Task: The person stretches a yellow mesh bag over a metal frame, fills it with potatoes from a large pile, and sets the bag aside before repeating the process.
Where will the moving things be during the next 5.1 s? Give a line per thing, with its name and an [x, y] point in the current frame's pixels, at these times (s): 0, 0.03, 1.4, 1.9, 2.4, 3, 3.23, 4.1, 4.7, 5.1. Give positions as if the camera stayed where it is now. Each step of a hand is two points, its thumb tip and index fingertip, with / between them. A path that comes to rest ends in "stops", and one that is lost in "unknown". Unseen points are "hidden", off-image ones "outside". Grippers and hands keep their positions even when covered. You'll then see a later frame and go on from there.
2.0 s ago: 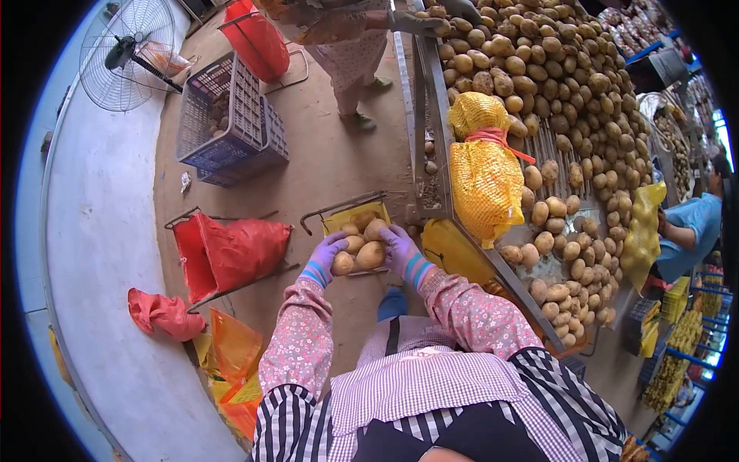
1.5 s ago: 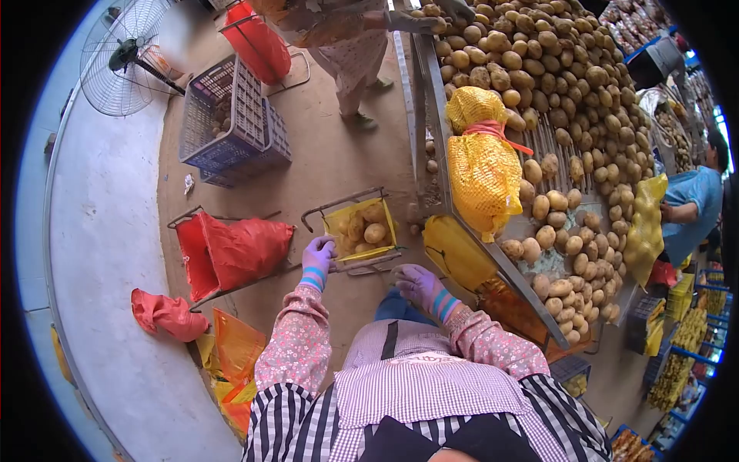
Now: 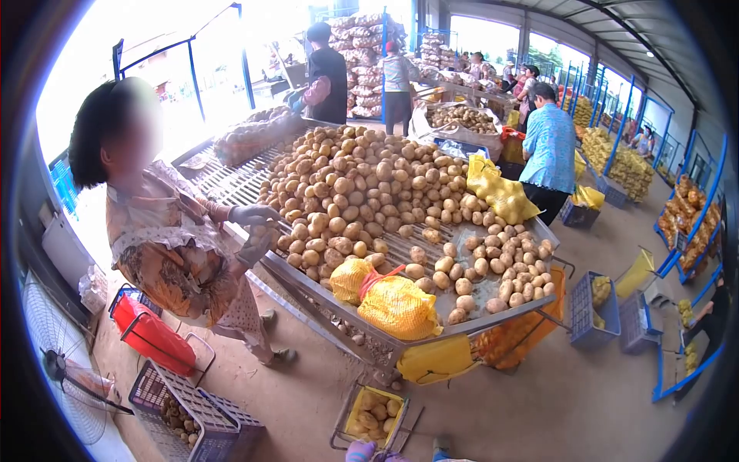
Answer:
yellow mesh bag of potatoes: [375, 417] [375, 417] [338, 414] [343, 412] [346, 415] [348, 418] [357, 421] outside [569, 457] [631, 411]
left hand: [374, 444]/[370, 449] [374, 444]/[370, 449] [353, 448]/[351, 448] [353, 448]/[353, 450] [351, 451]/[352, 455] outside outside outside outside [584, 443]/[582, 452]
right hand: outside/[371, 460] outside/[373, 461] [311, 434]/[319, 447] [315, 429]/[318, 440] [314, 434]/[320, 443] [306, 435]/[301, 436] [303, 436]/[299, 444] [477, 448]/[477, 452] [516, 460]/[524, 444] [583, 433]/[578, 440]

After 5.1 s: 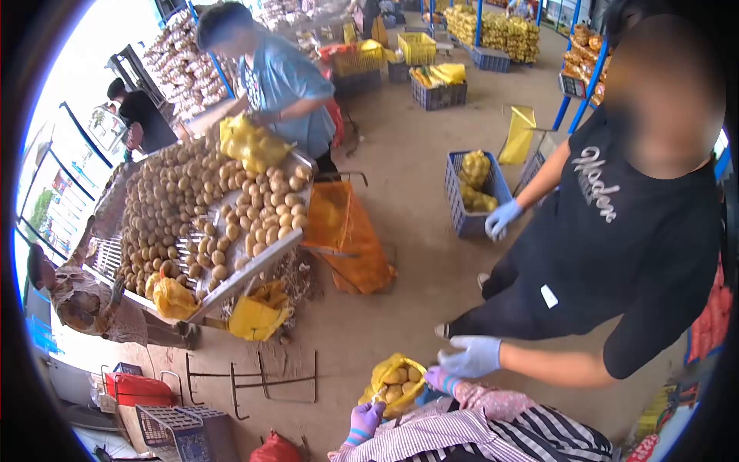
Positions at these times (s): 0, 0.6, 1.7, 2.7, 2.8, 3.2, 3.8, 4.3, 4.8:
yellow mesh bag of potatoes: [396, 385] [485, 312] [574, 179] hidden hidden hidden hidden hidden hidden
left hand: [382, 402]/[383, 412] [467, 305]/[465, 310] [305, 344]/[310, 342] [245, 326]/[251, 324] [246, 327]/[253, 326] [250, 347]/[259, 347] [239, 373]/[247, 372] [241, 368]/[249, 368] [243, 366]/[250, 366]
right hand: [421, 376]/[421, 383] [510, 335]/[504, 339] [397, 274]/[393, 279] [242, 308]/[237, 306] [244, 315]/[237, 313] [246, 310]/[242, 310] [242, 304]/[242, 300] stops

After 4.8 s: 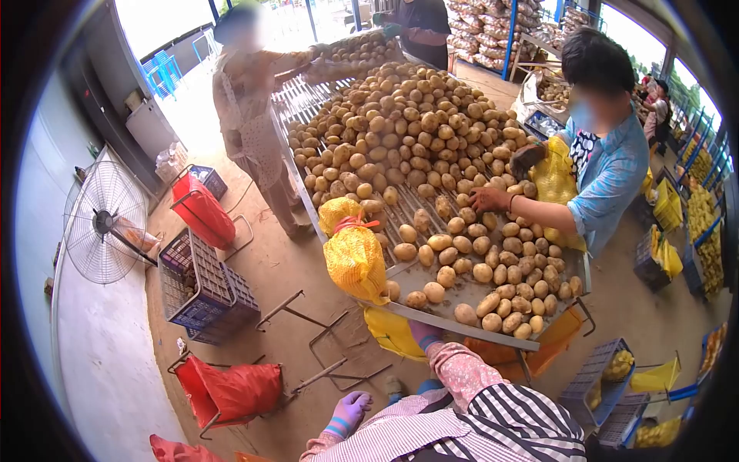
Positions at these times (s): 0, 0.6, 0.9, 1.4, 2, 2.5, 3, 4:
yellow mesh bag with drawstring: hidden hidden hidden [386, 322] [398, 333] [382, 326] [285, 363] [311, 420]
left hand: [367, 395]/[371, 396] [382, 384]/[386, 385] [394, 361]/[395, 357] [398, 331]/[397, 328] [384, 324]/[384, 323] [376, 319]/[377, 318] [246, 371]/[258, 358] [278, 443]/[274, 434]
right hand: [407, 319]/[411, 312] [404, 326]/[405, 322] [406, 331]/[406, 327] [417, 334]/[416, 328] [419, 336]/[424, 337] [399, 335]/[397, 324] [410, 328]/[414, 314] [316, 430]/[306, 426]

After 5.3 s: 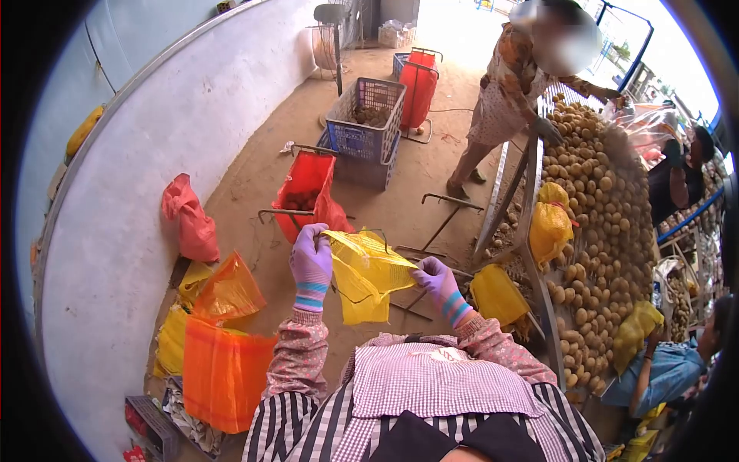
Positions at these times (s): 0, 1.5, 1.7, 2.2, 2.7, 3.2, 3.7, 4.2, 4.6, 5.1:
yellow mesh bag with drawstring: [366, 271] [458, 233] [455, 236] [455, 225] [454, 222] [453, 220] [454, 222] [450, 224] [451, 227] [449, 230]
left hand: [327, 235]/[327, 229] [434, 218]/[432, 217] [432, 218]/[431, 217] [433, 206]/[432, 206] [429, 203]/[429, 202] [431, 204]/[430, 203] [431, 203]/[431, 202] [430, 208]/[429, 207] [428, 218]/[427, 213] [422, 225]/[417, 222]
right hand: [410, 268]/[414, 269] [481, 233]/[480, 227] [481, 236]/[479, 232] [483, 227]/[484, 218] [481, 222]/[481, 213] [482, 224]/[480, 217] [482, 219]/[480, 213] [477, 227]/[475, 222] [478, 239]/[478, 237] [474, 239]/[475, 238]

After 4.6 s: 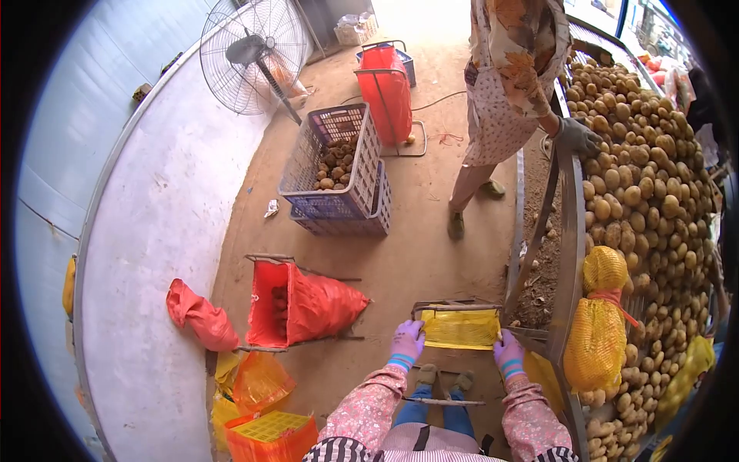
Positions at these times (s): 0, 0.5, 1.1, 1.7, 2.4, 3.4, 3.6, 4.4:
yellow mesh bag with drawstring: [460, 328] [458, 335] [455, 338] [453, 355] [454, 351] [460, 347] stops
left hand: [425, 333]/[422, 323] [418, 344]/[413, 335] [413, 347]/[408, 338] [415, 366]/[411, 376] [420, 366]/[418, 367] [300, 414]/[305, 412] [258, 413]/[262, 413] [187, 361]/[190, 363]
right hand: [497, 339]/[499, 331] [490, 351]/[493, 341] [488, 358]/[498, 348] [483, 373]/[485, 381] [485, 368]/[485, 370] [353, 417]/[355, 410] [279, 402]/[282, 395] [183, 306]/[185, 303]

